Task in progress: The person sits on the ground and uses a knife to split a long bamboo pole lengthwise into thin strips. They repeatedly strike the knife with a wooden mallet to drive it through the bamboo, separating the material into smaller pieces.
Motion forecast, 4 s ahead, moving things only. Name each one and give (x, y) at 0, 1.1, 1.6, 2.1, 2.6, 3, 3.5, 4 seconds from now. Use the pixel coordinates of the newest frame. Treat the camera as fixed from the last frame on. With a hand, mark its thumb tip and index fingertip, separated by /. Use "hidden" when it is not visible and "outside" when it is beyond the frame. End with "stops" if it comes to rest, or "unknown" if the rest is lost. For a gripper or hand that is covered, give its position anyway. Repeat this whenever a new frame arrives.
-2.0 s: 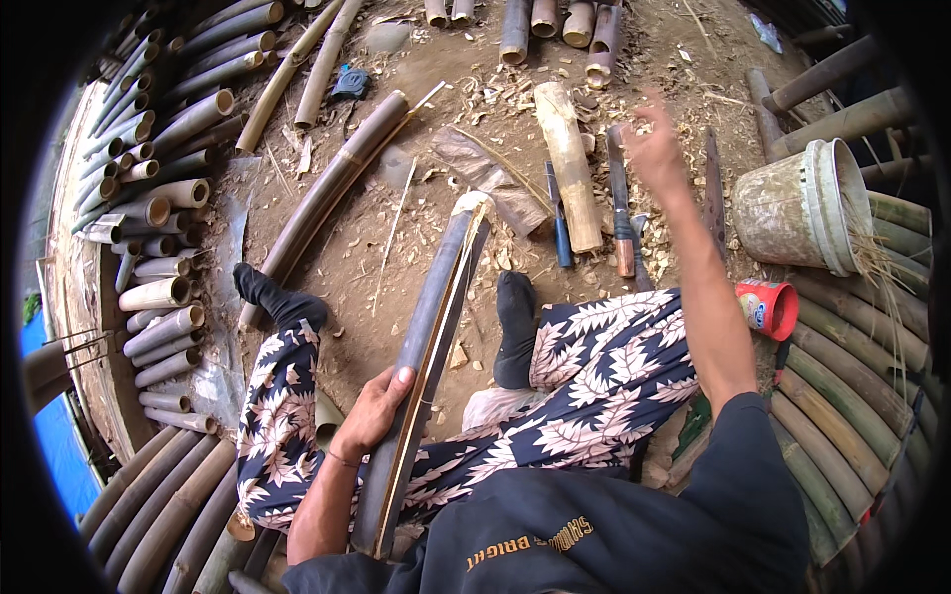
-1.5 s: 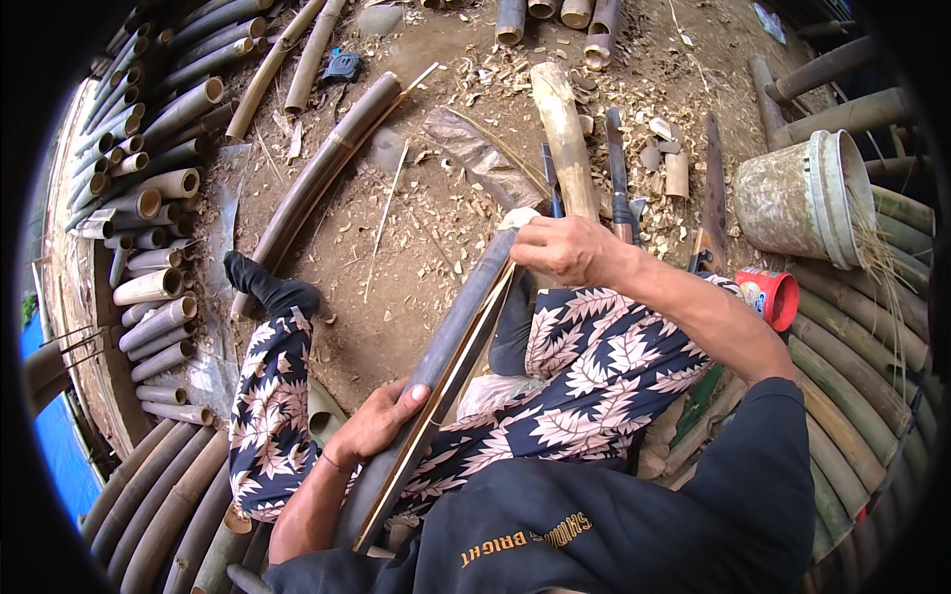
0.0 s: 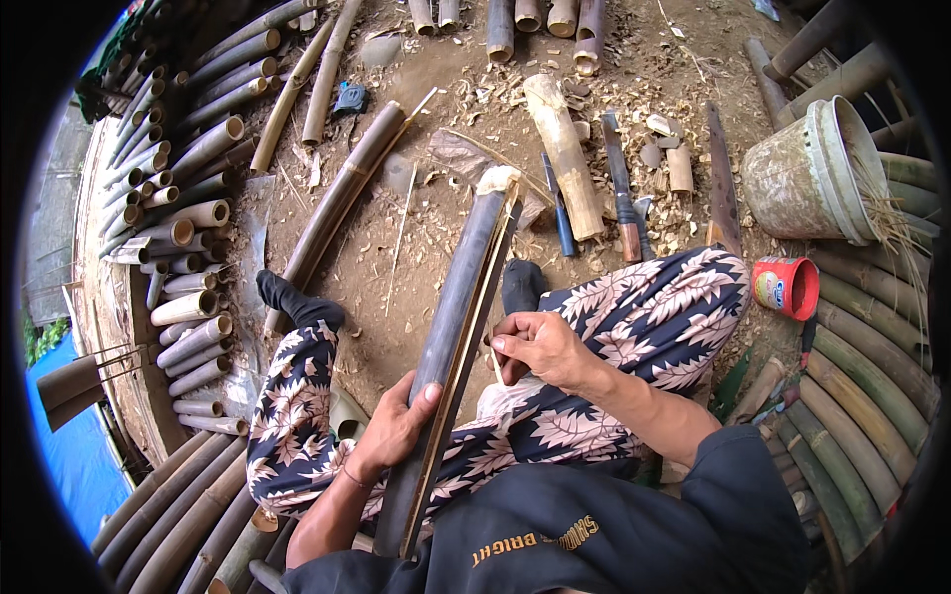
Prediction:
dark grey slotted bamboo pole: (450, 353) (313, 185) (302, 198) stops
brown bamboo pole: (327, 211) (327, 211) (341, 190) (430, 251) (422, 259) stops
long knife: (621, 186) (621, 186) (621, 186) (635, 187) (472, 156) (396, 220) (396, 257) (393, 257)
wooden club mallet: (565, 156) (565, 156) (565, 156) (565, 156) (565, 156) (573, 158) (616, 124) (569, 148)
left hand: (436, 387)/(443, 381) (323, 198)/(301, 175) (348, 211)/(329, 182) (441, 272)/(428, 224) (505, 199)/(509, 201) (372, 257)/(362, 280) (374, 290)/(354, 311) (371, 289)/(350, 309)
right hand: (497, 339)/(488, 340) (619, 256)/(620, 222) (562, 212)/(578, 182) (636, 234)/(650, 220) (484, 236)/(498, 191) (569, 188)/(597, 169) (594, 199)/(598, 175) (570, 238)/(567, 206)

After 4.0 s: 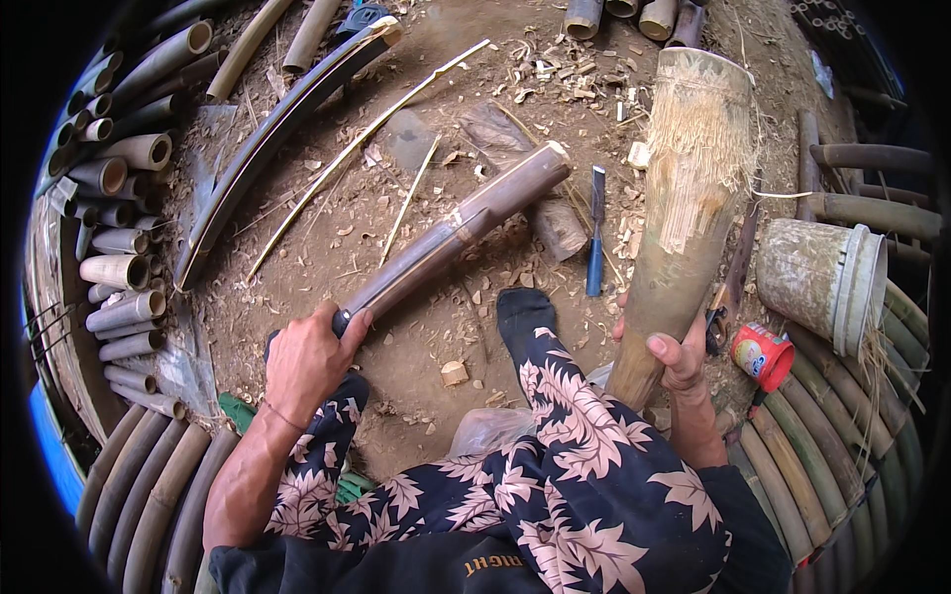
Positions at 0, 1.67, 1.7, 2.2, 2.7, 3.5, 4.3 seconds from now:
brown bamboo pole: (416, 263) (416, 263) (416, 263) (456, 135) outside outside (399, 34)
long knife: (398, 275) (410, 274) (404, 279) (262, 196) (327, 130) (348, 266) (378, 245)
wooden club mallet: (681, 223) (626, 238) (524, 256) (872, 226) (802, 178) (402, 109) (796, 83)
left hand: (365, 316)/(329, 331) (381, 311)/(344, 329) (381, 311)/(344, 328) (239, 339)/(192, 383) (369, 332)/(316, 327) (371, 338)/(328, 343) (385, 312)/(358, 334)
right hand: (654, 339)/(642, 277) (588, 331)/(611, 272) (550, 342)/(578, 281) (836, 312)/(849, 233) unknown

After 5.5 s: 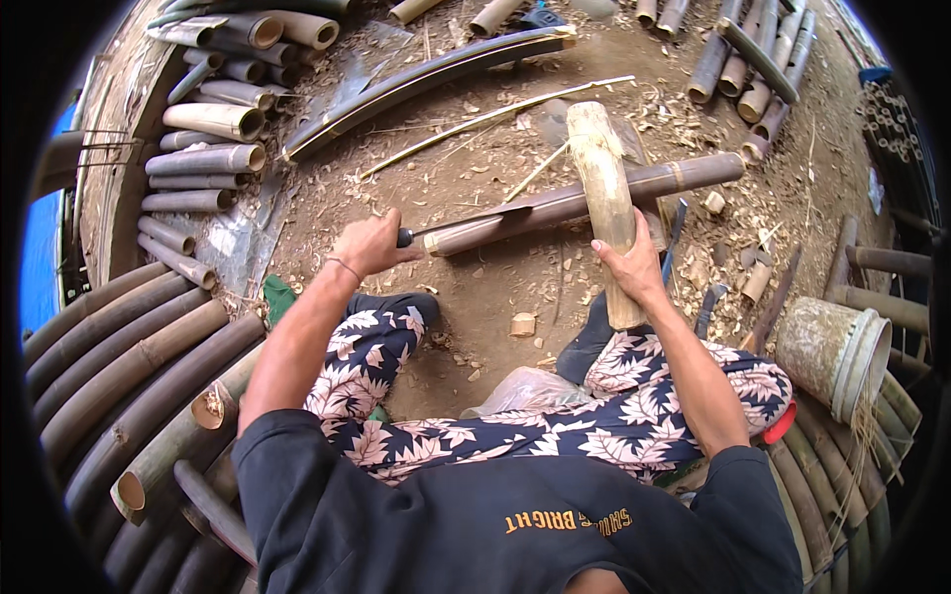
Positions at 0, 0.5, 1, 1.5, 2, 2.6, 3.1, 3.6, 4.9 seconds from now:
brown bamboo pole: (580, 200) (571, 179) (647, 198) (647, 198) (647, 198) (647, 198) (647, 198) (647, 198) (696, 49)
long knife: (443, 226) (452, 225) (470, 202) (562, 197) (543, 211) (546, 210) (546, 207) (556, 200) (595, 87)
wooden club mallet: (608, 208) (595, 209) (584, 208) (769, 273) (734, 268) (723, 270) (708, 245) (730, 224) hidden
left hand: (421, 254)/(390, 226) (432, 253)/(388, 213) (437, 250)/(416, 220) (531, 229)/(512, 203) (531, 237)/(489, 232) (528, 232)/(488, 233) (524, 228)/(483, 235) (532, 218)/(488, 220) (595, 154)/(535, 179)
right hand: (597, 243)/(635, 206) (583, 252)/(618, 216) (576, 253)/(609, 222) (756, 290)/(752, 274) (726, 293)/(722, 279) (715, 291)/(709, 279) (681, 292)/(710, 260) (690, 262)/(738, 240) unknown

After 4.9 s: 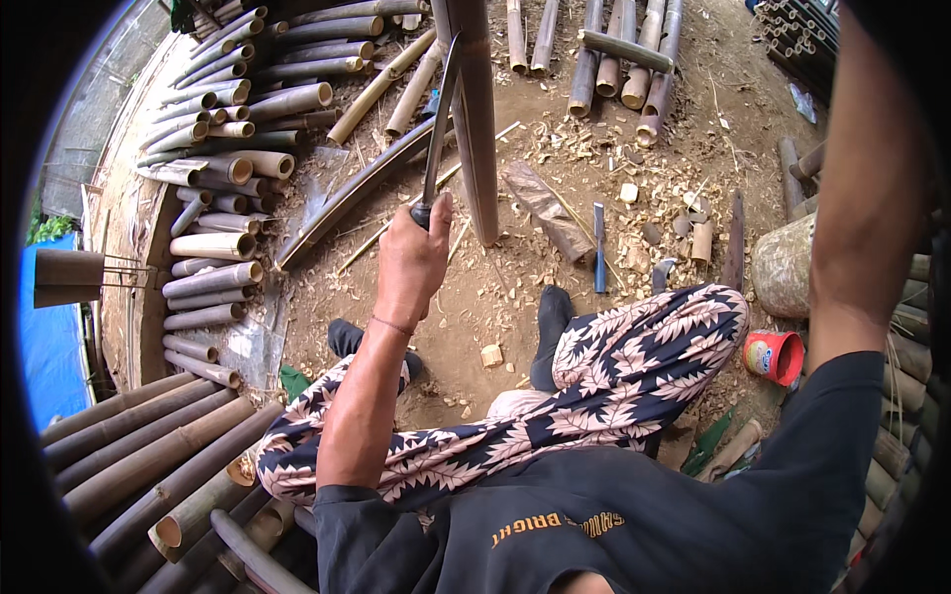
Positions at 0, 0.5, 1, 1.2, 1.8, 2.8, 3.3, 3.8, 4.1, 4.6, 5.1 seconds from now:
brown bamboo pole: (473, 97) (459, 105) (426, 120) (447, 127) (434, 108) (326, 180) (320, 239) (324, 252) (319, 218) (501, 166) (503, 222)
long knife: (434, 156) (415, 201) (411, 246) (426, 239) (450, 287) (485, 304) (440, 301) (425, 319) (455, 308) (484, 317) (605, 302)
wooden club mallet: hidden hidden hidden (519, 83) (471, 215) (620, 246) stops
left hand: (446, 199)/(424, 231) (420, 243)/(403, 282) (419, 278)/(407, 315) (431, 275)/(417, 311) (454, 304)/(443, 336) (336, 147)/(308, 155) (323, 218)/(310, 223) (318, 227)/(313, 234) (320, 200)/(324, 197) (500, 189)/(473, 146) (525, 221)/(520, 189)

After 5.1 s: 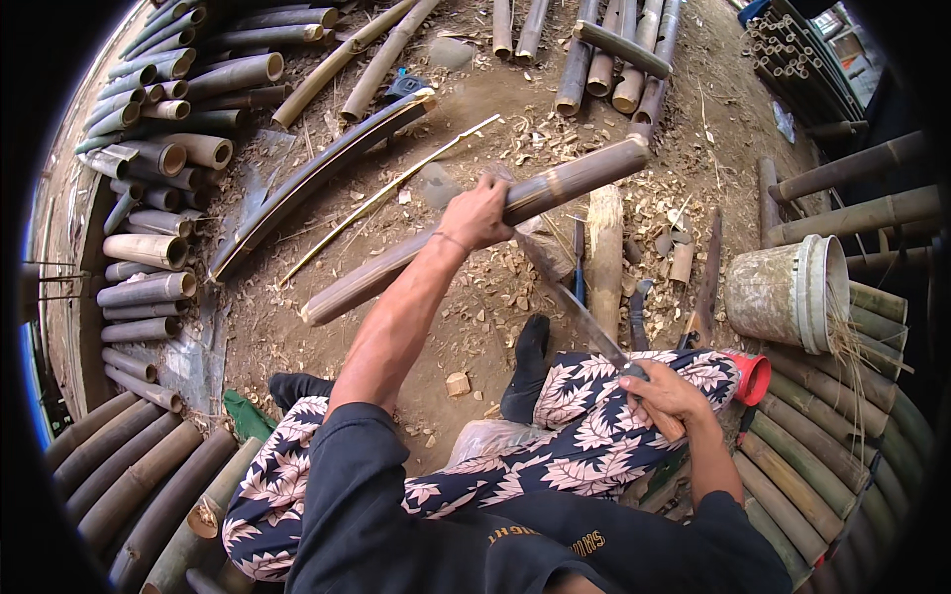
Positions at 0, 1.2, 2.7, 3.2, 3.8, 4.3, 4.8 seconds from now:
brown bamboo pole: (478, 226) (434, 274) (449, 258) (458, 258) (431, 279) stops
long knife: (597, 334) (495, 327) (577, 281) (647, 271) (631, 262) stops
wooden club mallet: (605, 264) (605, 264) (605, 264) (605, 264) (605, 264) (608, 260) (694, 254)
blue-handled chisel: (580, 263) (580, 263) (580, 263) (580, 263) (583, 274) (554, 275) (534, 274)
thin bamboo strip: hidden (386, 297) (440, 252) (348, 202) stops
left hand: (508, 230)/(504, 191) (395, 312)/(379, 300) (371, 299)/(360, 303) (377, 283)/(356, 241) (409, 324)/(392, 270) (585, 297)/(578, 274) (569, 282)/(554, 278)
right hand: (620, 380)/(625, 384) (501, 370)/(508, 360) (562, 310)/(569, 310) (629, 276)/(639, 281) (580, 290)/(586, 282) (590, 296)/(630, 273) (666, 316)/(655, 273)

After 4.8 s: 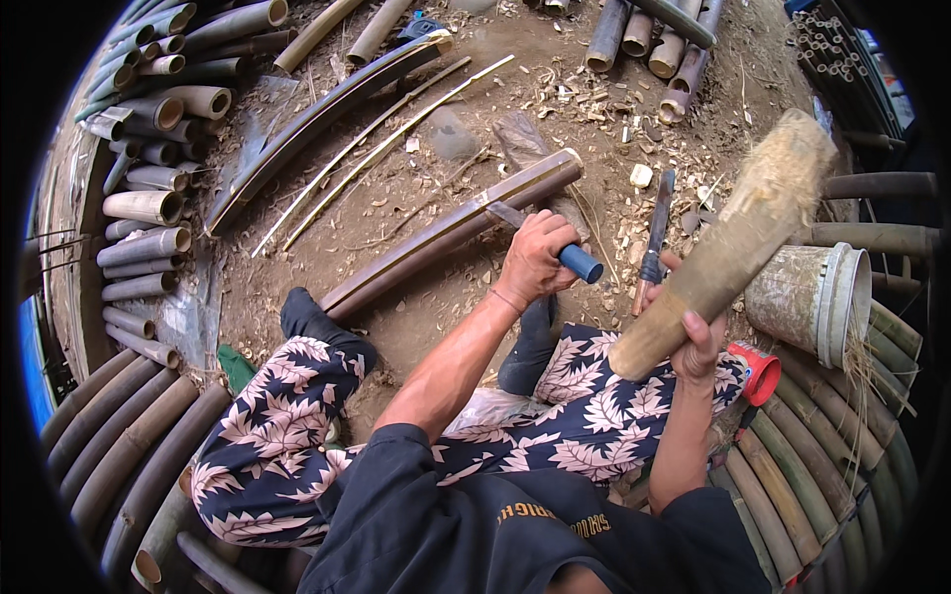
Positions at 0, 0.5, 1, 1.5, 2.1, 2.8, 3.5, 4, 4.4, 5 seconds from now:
brown bamboo pole: (446, 235) (446, 235) (446, 235) (446, 235) (446, 235) (446, 235) (446, 235) (446, 235) (446, 235) (462, 203)
wooden club mallet: (731, 245) (711, 236) (595, 239) (578, 245) (730, 169) (568, 270) (545, 292) (514, 317) (640, 178) (633, 186)
blue-handled chisel: (550, 241) (540, 223) (536, 227) (405, 196) (466, 159) (437, 215) (403, 238) (426, 231) (567, 257) (670, 340)
left hand: (587, 253)/(571, 247) (570, 233)/(561, 219) (563, 234)/(549, 223) (433, 177)/(424, 173) (493, 132)/(489, 147) (460, 188)/(462, 197) (421, 211)/(422, 216) (445, 207)/(446, 216) (587, 288)/(611, 272) (458, 244)/(441, 222)
right hand: (692, 310)/(684, 257) (614, 360)/(645, 295) (578, 320)/(602, 269) (564, 292)/(577, 261) (715, 267)/(689, 200) (554, 316)/(567, 278) (537, 337)/(550, 294) (513, 368)/(525, 313) (612, 230)/(570, 233) (664, 368)/(667, 331)

